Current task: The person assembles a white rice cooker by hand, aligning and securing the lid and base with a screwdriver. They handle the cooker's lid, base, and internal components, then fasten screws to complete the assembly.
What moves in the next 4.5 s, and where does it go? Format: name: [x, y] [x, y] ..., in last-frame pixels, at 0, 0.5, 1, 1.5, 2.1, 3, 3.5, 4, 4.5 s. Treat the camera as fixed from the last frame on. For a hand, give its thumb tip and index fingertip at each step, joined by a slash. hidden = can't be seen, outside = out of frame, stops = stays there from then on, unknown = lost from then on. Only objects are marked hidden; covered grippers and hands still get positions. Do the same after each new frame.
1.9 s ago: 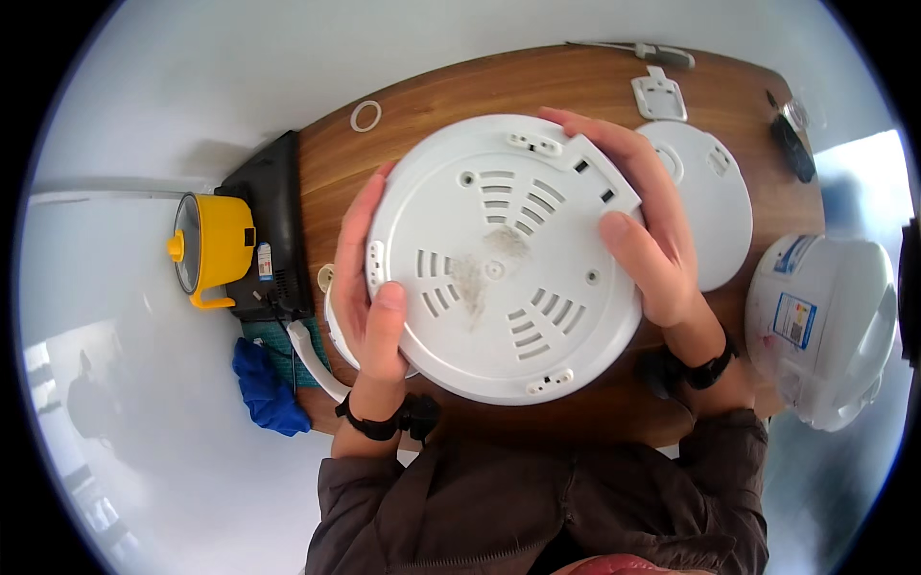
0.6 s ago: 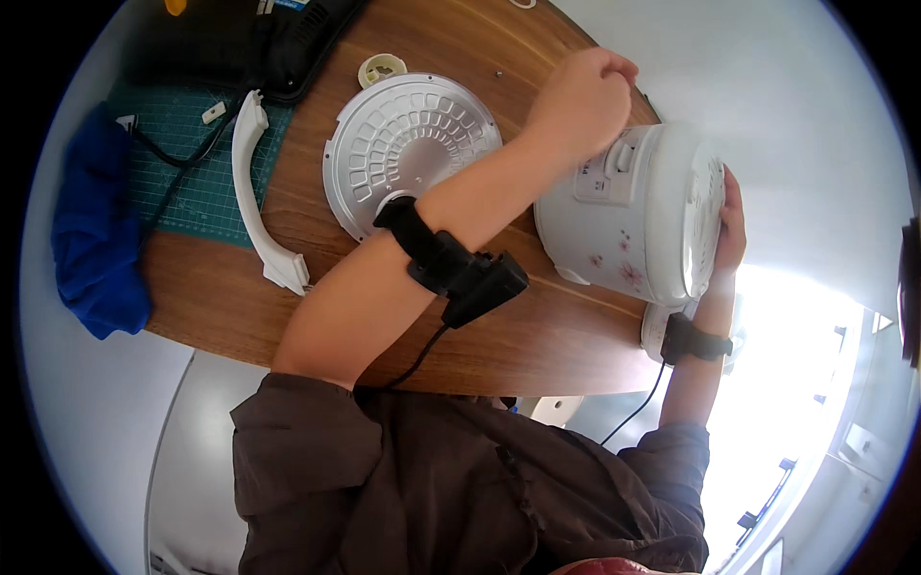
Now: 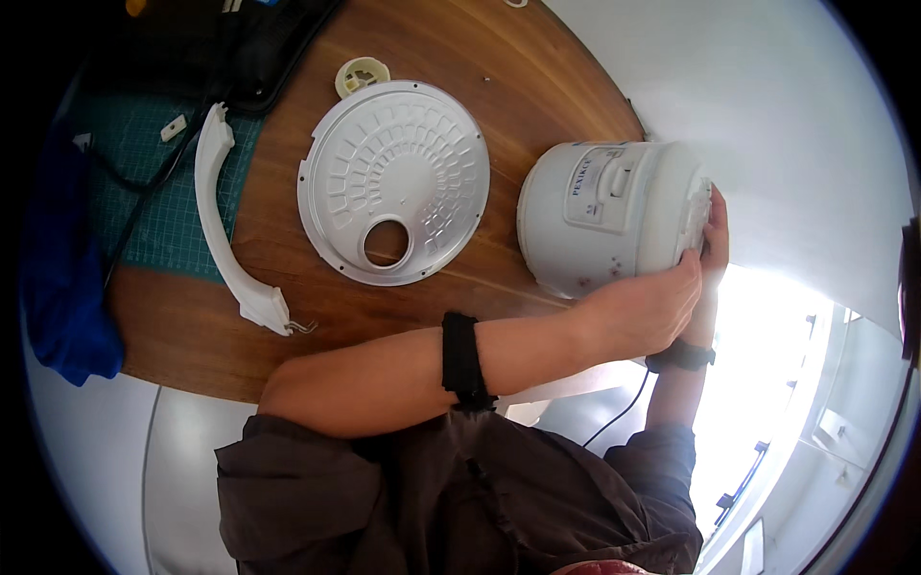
white vented rice cooker base cover: [682, 218] [682, 217] [676, 220] [670, 237] [665, 224] [685, 213] [661, 233] [656, 236] [629, 235]
left hand: [654, 306]/[682, 277] [660, 310]/[681, 280] [660, 317]/[679, 283] [659, 316]/[678, 284] [662, 313]/[679, 284] [690, 329]/[708, 306] [722, 139]/[689, 149] [671, 157]/[654, 150] [670, 155]/[654, 149]
right hand: [710, 219]/[702, 181] [847, 120]/[818, 54] [700, 103]/[650, 53] [617, 120]/[592, 60] [766, 194]/[752, 214] [754, 253]/[749, 229] [723, 275]/[705, 230] [709, 260]/[690, 223] [691, 258]/[682, 225]

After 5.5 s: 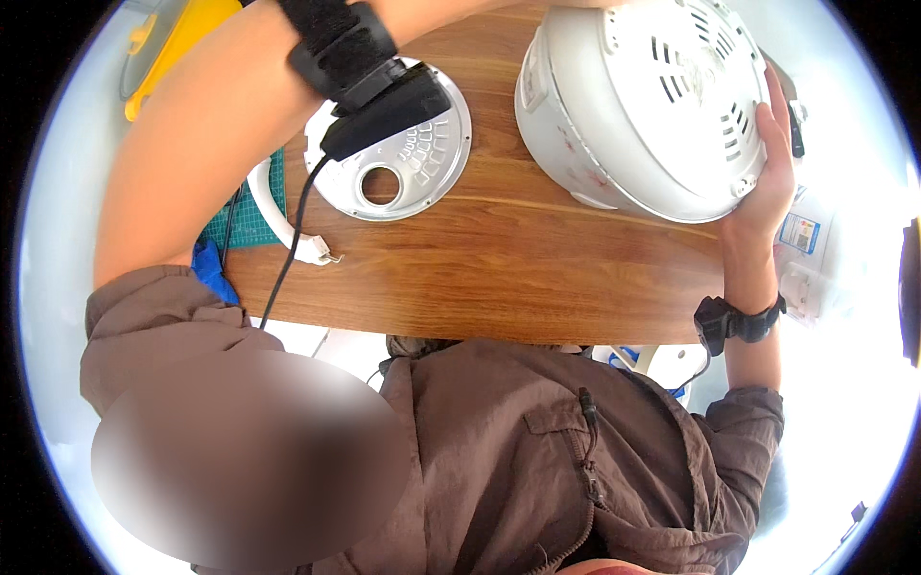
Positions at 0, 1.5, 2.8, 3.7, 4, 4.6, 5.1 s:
white vented rice cooker base cover: [673, 93] [648, 78] outside outside outside outside [644, 73]
right hand: [765, 107]/[749, 67] [754, 131]/[734, 74] [833, 155]/[818, 69] [860, 188]/[850, 93] [842, 162]/[835, 90] [859, 196]/[840, 116] [805, 151]/[773, 127]

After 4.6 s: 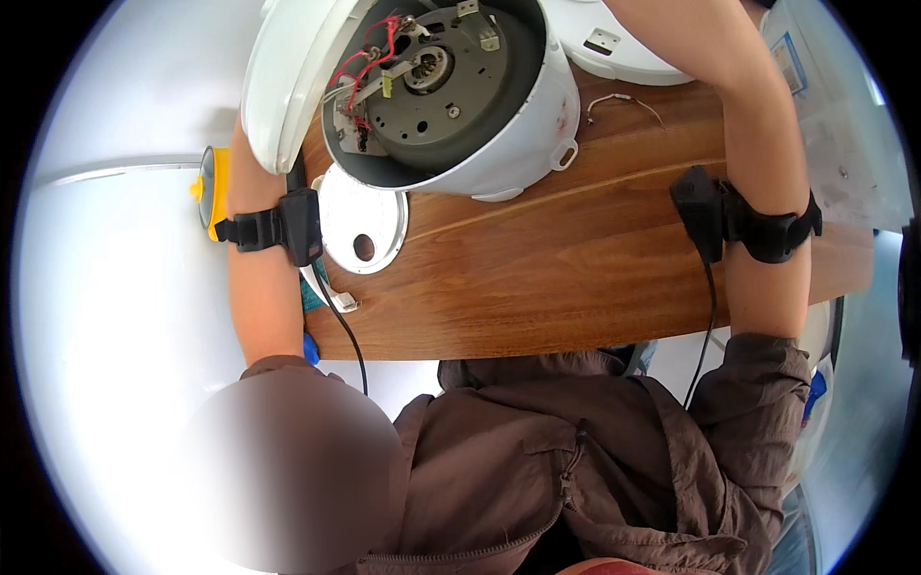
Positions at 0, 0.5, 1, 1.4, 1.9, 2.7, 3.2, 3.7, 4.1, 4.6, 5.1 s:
white vented rice cooker base cover: [295, 75] [411, 76] [426, 72] [420, 91] [419, 114] [417, 100] [421, 96] [417, 76] [419, 78] [414, 83] [430, 95]
white floral rice cooker body: [453, 93] [453, 93] [453, 93] [453, 93] [453, 93] [453, 93] [453, 93] [453, 93] [453, 93] [453, 93] [509, 162]
left hand: [307, 52]/[343, 40] [327, 25]/[362, 12] [327, 17]/[356, 5] [330, 12]/[376, 4] [333, 5]/[382, 10] [332, 13]/[370, 12] [338, 20]/[373, 10] [337, 14]/[367, 5] [338, 12]/[375, 5] [333, 19]/[376, 6] [291, 78]/[321, 46]
right hand: outside outside outside [445, 36]/outside [528, 5]/outside outside outside outside outside outside outside

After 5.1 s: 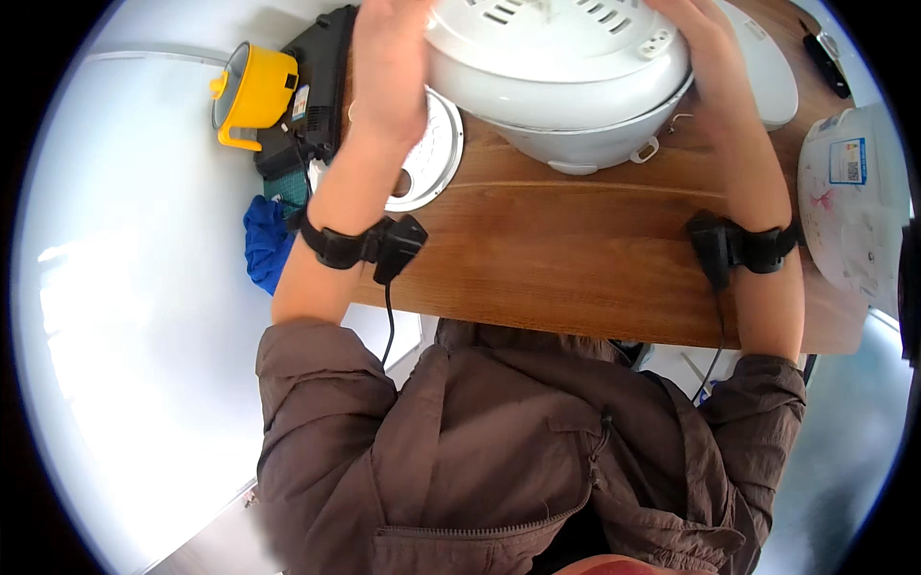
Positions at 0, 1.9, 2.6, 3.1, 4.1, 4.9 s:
white vented rice cooker base cover: [554, 50] [551, 57] outside outside outside outside
right hand: outside outside [697, 36]/outside [669, 85]/outside [656, 85]/outside [623, 41]/outside

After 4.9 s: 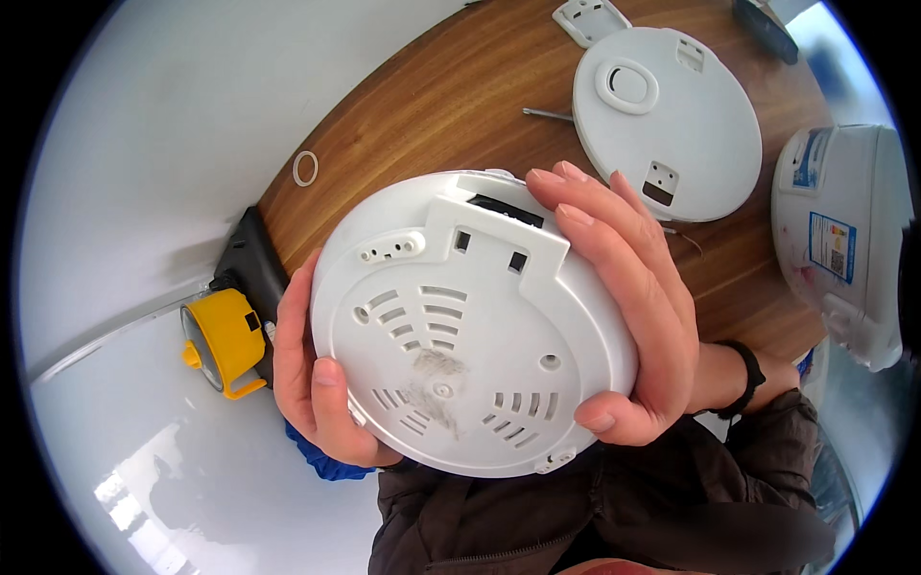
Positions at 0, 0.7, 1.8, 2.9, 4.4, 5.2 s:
white vented rice cooker base cover: [468, 331] [475, 335] [464, 340] [460, 343] [479, 355] [511, 351]
white floral rice cooker body: hidden [470, 178] hidden hidden hidden [525, 383]
right hand: [582, 431]/[566, 208] [588, 417]/[564, 212] [594, 386]/[564, 196] [603, 408]/[585, 181] [568, 421]/[538, 285] [559, 463]/[549, 282]

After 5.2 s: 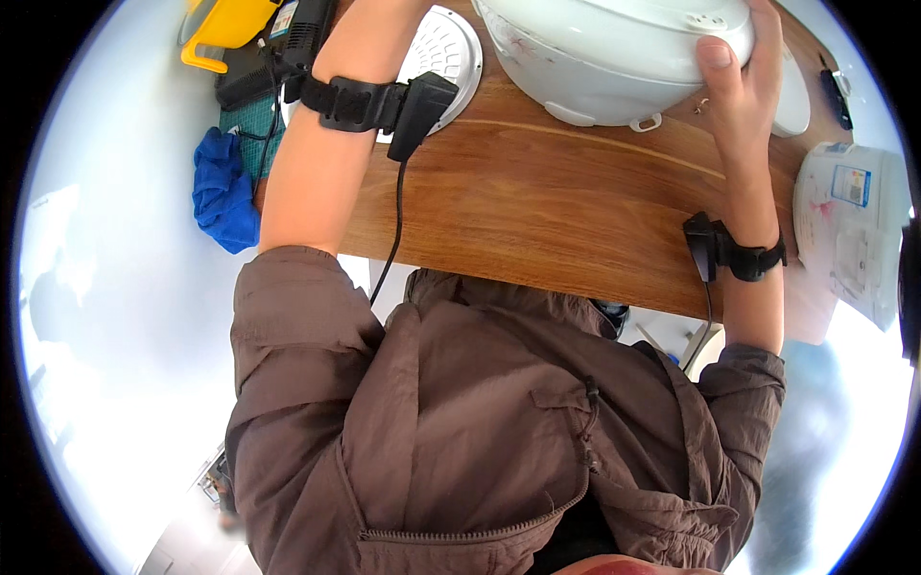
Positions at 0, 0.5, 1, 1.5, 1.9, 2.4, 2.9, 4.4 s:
white vented rice cooker base cover: [626, 29] [626, 34] [637, 43] [632, 43] [638, 45] [601, 47] [590, 35] outside
right hand: [707, 64]/outside [720, 62]/outside [731, 47]/outside [713, 34]/outside [707, 43]/outside [725, 33]/outside [696, 62]/outside [719, 128]/outside

